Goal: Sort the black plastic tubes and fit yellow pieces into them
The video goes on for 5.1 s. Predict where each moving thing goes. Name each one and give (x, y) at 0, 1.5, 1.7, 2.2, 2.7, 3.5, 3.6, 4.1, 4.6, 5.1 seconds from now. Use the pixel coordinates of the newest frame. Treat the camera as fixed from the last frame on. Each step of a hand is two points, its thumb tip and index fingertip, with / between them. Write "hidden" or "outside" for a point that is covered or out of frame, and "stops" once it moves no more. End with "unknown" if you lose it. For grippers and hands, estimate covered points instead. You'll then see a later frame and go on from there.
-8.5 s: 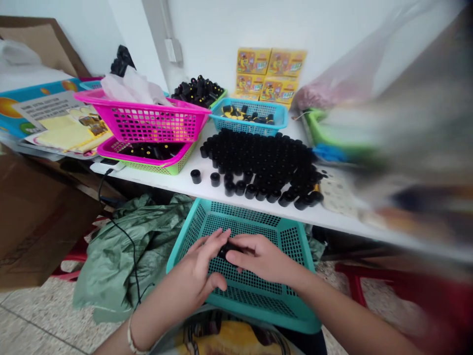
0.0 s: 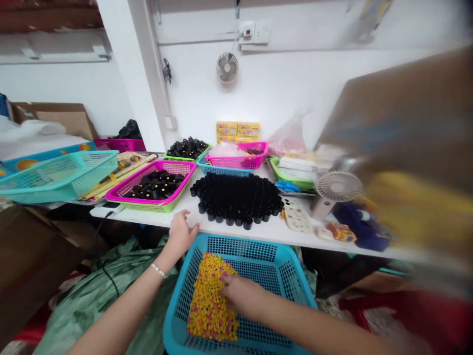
black plastic tube: hidden (193, 216) (193, 217) (192, 217) (193, 217) (194, 217) (194, 216) (174, 181) hidden hidden
left hand: (198, 224)/(192, 212) (194, 223)/(196, 205) (194, 224)/(196, 206) (194, 224)/(196, 207) (194, 224)/(197, 208) (196, 222)/(196, 219) (199, 222)/(197, 221) (184, 185)/(183, 178) (205, 220)/(202, 211) (200, 225)/(197, 207)
right hand: (230, 305)/(224, 308) (197, 212)/(193, 215) (197, 213)/(194, 216) (199, 218)/(193, 216) (204, 215)/(194, 216) (215, 247)/(199, 251) (222, 276)/(212, 283) (226, 292)/(220, 295) (211, 228)/(207, 232) (200, 213)/(201, 217)

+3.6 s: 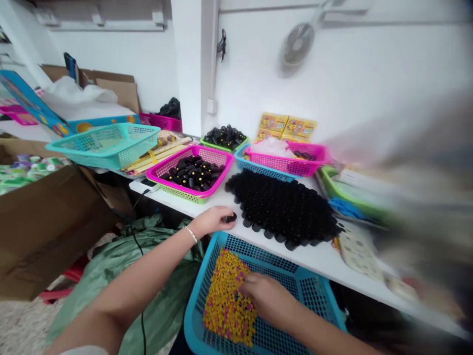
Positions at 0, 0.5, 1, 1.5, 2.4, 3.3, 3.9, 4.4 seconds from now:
black plastic tube: (231, 218) (220, 176) hidden hidden hidden hidden hidden hidden
black plastic tube: hidden hidden hidden hidden hidden (251, 214) (237, 217) (236, 218)
left hand: (235, 226)/(232, 224) (230, 182)/(228, 173) (244, 227)/(241, 214) (236, 229)/(234, 208) (236, 227)/(233, 214) (244, 209)/(246, 200) (237, 227)/(232, 204) (237, 226)/(232, 203)
right hand: (255, 298)/(241, 300) (250, 311)/(243, 311) (254, 241)/(248, 244) (237, 216)/(237, 220) (237, 202)/(234, 200) unknown

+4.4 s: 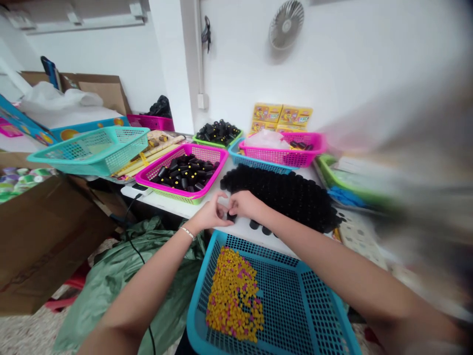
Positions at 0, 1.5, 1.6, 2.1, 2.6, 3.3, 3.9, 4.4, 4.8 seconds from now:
black plastic tube: hidden hidden hidden hidden (227, 203) (223, 216) stops
left hand: (233, 225)/(226, 201) (236, 186)/(236, 178) (236, 179)/(234, 172) (238, 167)/(237, 166) (228, 192)/(232, 195) (229, 222)/(217, 202) (225, 223)/(211, 201) (226, 223)/(211, 202) (225, 223)/(224, 209)
right hand: (230, 213)/(229, 212) (251, 314)/(244, 311) (255, 311)/(246, 307) (252, 306)/(245, 303) (251, 302)/(245, 306) (227, 208)/(224, 211) (221, 212)/(219, 209) (215, 208)/(218, 204) (226, 200)/(222, 201)

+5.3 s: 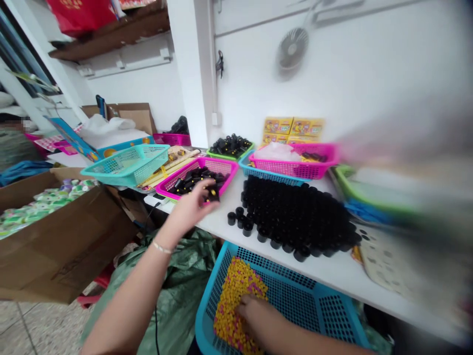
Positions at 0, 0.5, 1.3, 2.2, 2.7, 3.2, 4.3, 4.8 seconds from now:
black plastic tube: hidden hidden hidden hidden (241, 212) (233, 214) (229, 220) (230, 220)
left hand: (216, 204)/(212, 182) (236, 225)/(237, 214) (232, 233)/(232, 208) (233, 232)/(232, 219) (217, 181)/(213, 167) (234, 218)/(239, 210) (233, 226)/(234, 219) (233, 227)/(232, 209)
right hand: (250, 319)/(243, 322) (254, 313)/(245, 315) (232, 217)/(231, 220) (231, 220)/(229, 224) (262, 333)/(254, 325) (259, 322)/(256, 331) (236, 217)/(231, 223) (241, 210)/(233, 212)

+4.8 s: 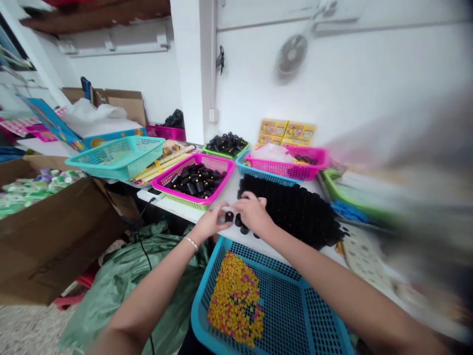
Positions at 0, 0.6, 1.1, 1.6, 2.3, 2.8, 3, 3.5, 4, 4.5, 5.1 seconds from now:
black plastic tube: (229, 217) (228, 216) (262, 257) (272, 277) (219, 173) hidden hidden hidden hidden hidden hidden
black plastic tube: hidden hidden hidden hidden (243, 220) (237, 218) (234, 218) (232, 218) (230, 218) (232, 217) (236, 215)
left hand: (230, 224)/(230, 206) (232, 222)/(230, 219) (260, 267)/(265, 249) (274, 286)/(284, 266) (225, 177)/(225, 165) (237, 225)/(239, 217) (234, 224)/(235, 215) (233, 226)/(234, 204) (233, 226)/(234, 208) (234, 226)/(233, 215) (239, 221)/(235, 222)
right hand: (240, 207)/(232, 209) (269, 289)/(255, 287) (264, 265)/(258, 238) (275, 277)/(260, 263) (260, 325)/(248, 316) unknown

